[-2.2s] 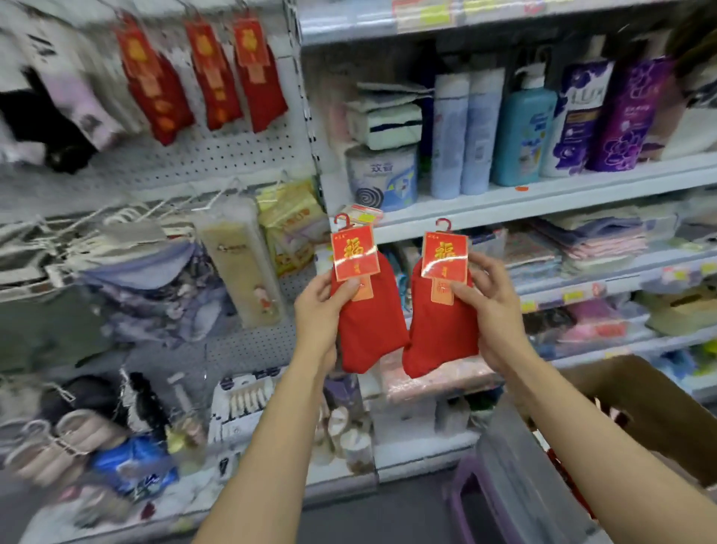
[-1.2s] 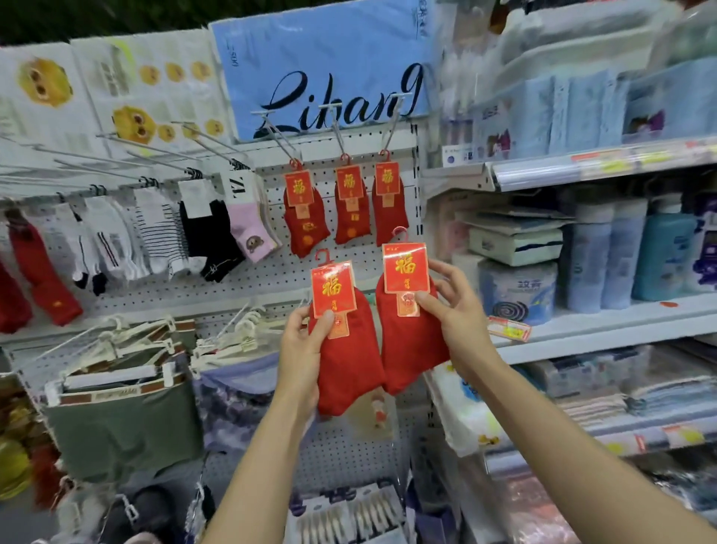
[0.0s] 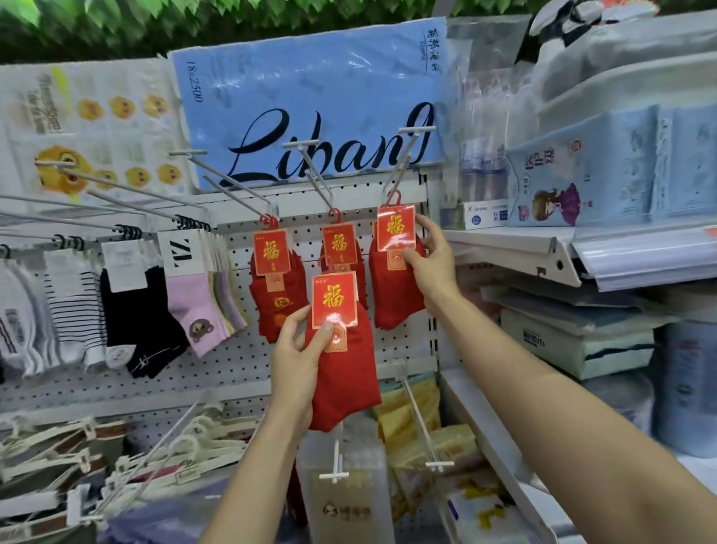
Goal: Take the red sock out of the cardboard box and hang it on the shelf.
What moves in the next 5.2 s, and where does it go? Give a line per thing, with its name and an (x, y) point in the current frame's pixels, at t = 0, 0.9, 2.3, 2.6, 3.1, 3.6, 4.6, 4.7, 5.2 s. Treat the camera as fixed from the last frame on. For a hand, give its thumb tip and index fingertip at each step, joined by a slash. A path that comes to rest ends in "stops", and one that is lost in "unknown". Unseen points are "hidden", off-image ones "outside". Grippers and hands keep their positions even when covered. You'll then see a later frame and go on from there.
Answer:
red socks with red 福 tag: (398, 269) (380, 245) hidden hidden hidden hidden hidden hidden hidden
red socks with red 福 tag: (341, 353) (404, 296) (391, 272) (394, 274) (394, 274) (394, 274) hidden hidden hidden
left hand: (331, 321)/(319, 303) (386, 250)/(374, 228) (389, 203)/(386, 188) (374, 282)/(367, 266) (365, 453)/(365, 429) outside outside outside outside
right hand: (403, 247)/(417, 215) (416, 259)/(425, 232) (414, 245)/(420, 222) (422, 272)/(420, 252) (450, 449)/(449, 419) outside outside outside outside

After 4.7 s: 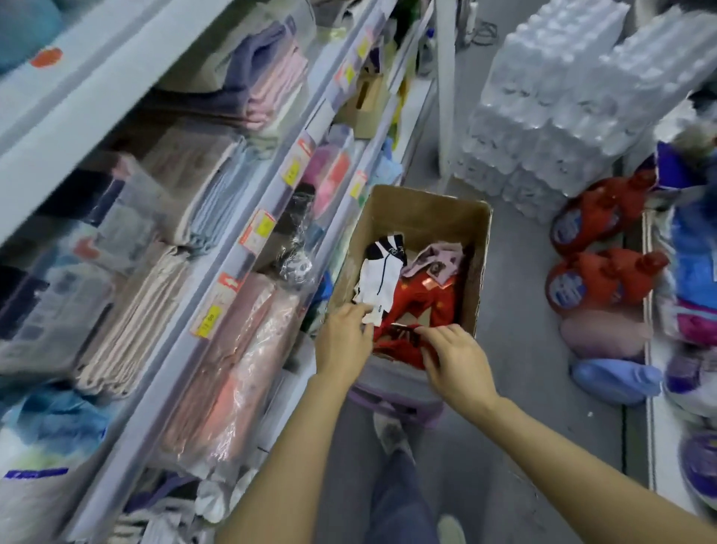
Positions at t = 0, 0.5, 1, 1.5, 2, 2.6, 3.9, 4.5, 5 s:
red socks with 福 tag and round gold emblem: (417, 295) (417, 295) (417, 295) (431, 291) (423, 292) (443, 262) (484, 255) (481, 263) (488, 271)
red socks with 福 tag and gold 福 embroidery: hidden hidden hidden hidden hidden (439, 327) (442, 331) (412, 320) (423, 271)
left hand: (367, 323)/(370, 307) (395, 299)/(395, 293) (401, 320)/(400, 313) (422, 295)/(414, 289) (406, 294)/(411, 289) (415, 262)/(407, 265) (462, 340)/(456, 333) (412, 326)/(395, 318) (410, 286)/(424, 291)
right hand: (427, 353)/(418, 334) (425, 295)/(422, 291) (431, 295)/(428, 292) (436, 291)/(443, 289) (416, 276)/(421, 277) (440, 235)/(444, 233) (485, 236)/(485, 232) (481, 244)/(483, 238) (488, 251)/(490, 245)

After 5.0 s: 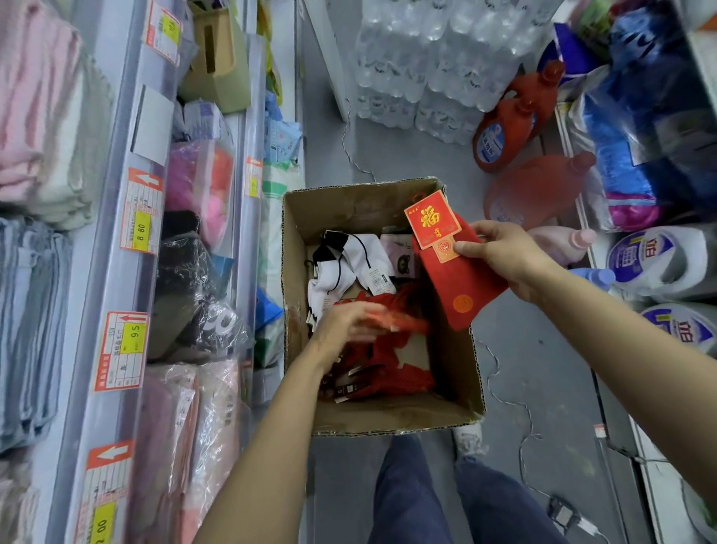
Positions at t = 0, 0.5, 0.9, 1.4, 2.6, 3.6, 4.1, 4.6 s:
red socks with 福 tag and round gold emblem: (454, 261) (460, 263) (441, 262) (428, 288) hidden hidden hidden hidden
red socks with 福 tag and gold 福 embroidery: (390, 322) (379, 310) (375, 306) (367, 348) hidden hidden hidden hidden
left hand: (370, 311)/(388, 309) (338, 270)/(345, 275) (363, 277)/(356, 272) (354, 322)/(322, 292) unknown
right hand: (452, 244)/(451, 235) (461, 247)/(459, 238) (445, 249)/(439, 235) (435, 270)/(420, 249) unknown

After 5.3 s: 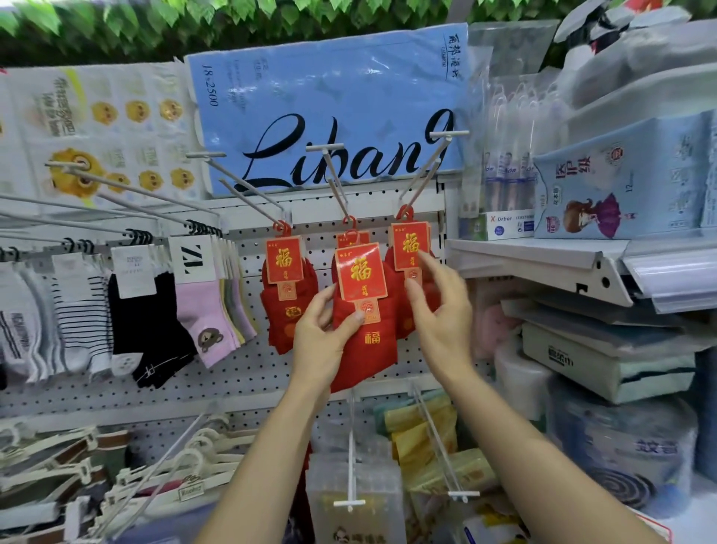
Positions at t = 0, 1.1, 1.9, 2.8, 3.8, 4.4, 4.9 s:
red socks with 福 tag and gold 福 embroidery: (363, 314) (351, 285) stops
left hand: (362, 309)/(342, 281) (341, 194)/(338, 185) (326, 283)/(323, 265) outside unknown
right hand: (410, 279)/(420, 250) (361, 265)/(372, 233) (374, 285)/(384, 254) outside unknown

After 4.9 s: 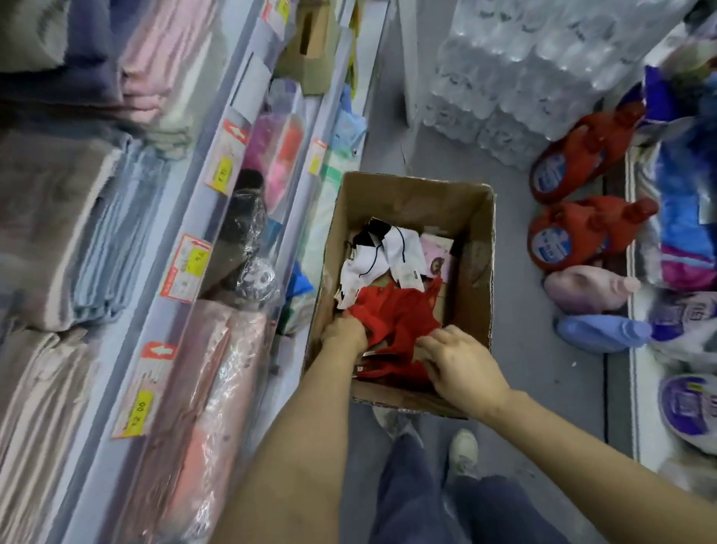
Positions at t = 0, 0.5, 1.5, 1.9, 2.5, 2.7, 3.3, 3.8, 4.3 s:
red socks with gray ZL tag and round emblem: hidden (402, 340) (410, 318) (475, 340) hidden hidden hidden hidden hidden
red socks with gray ZL tag and small gold character: (370, 316) (381, 304) (363, 256) (301, 301) hidden hidden hidden hidden hidden
left hand: (357, 338)/(350, 326) (365, 302)/(363, 283) (346, 241)/(353, 231) (186, 249)/(211, 263) unknown
right hand: (432, 364)/(424, 355) (407, 352)/(390, 332) (415, 303)/(417, 300) (451, 285)/(465, 288) unknown

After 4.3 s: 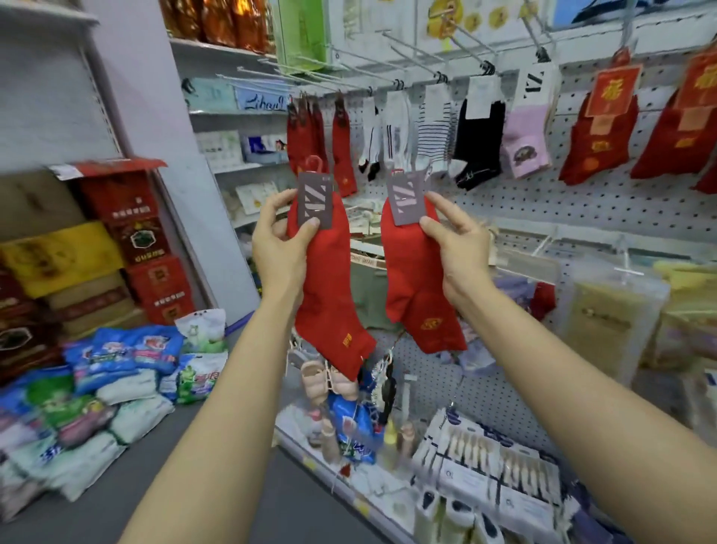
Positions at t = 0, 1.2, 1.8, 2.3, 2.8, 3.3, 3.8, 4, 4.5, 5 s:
red socks with gray ZL tag and round emblem: (417, 269) (272, 226) (293, 193) (311, 143) (315, 143) (315, 150) (305, 161) stops
red socks with gray ZL tag and small gold character: (326, 280) (208, 228) (235, 191) (255, 181) (255, 174) (252, 171) (269, 179) (279, 181) (323, 152) (333, 151)
left hand: (318, 225)/(302, 198) (206, 200)/(198, 183) (237, 167)/(231, 153) (257, 157)/(254, 145) (255, 147)/(251, 134) (253, 145)/(246, 130) (270, 151)/(264, 136) (280, 148)/(278, 136) (298, 92)/(297, 82) (297, 80)/(297, 77)
right hand: (418, 226)/(426, 197) (257, 198)/(263, 184) (274, 167)/(283, 156) (294, 125)/(298, 106) (299, 122)/(300, 101) (300, 127)/(305, 110) (280, 153)/(286, 144) (292, 155)/(292, 146) (331, 116)/(327, 108) (337, 115)/(339, 106)

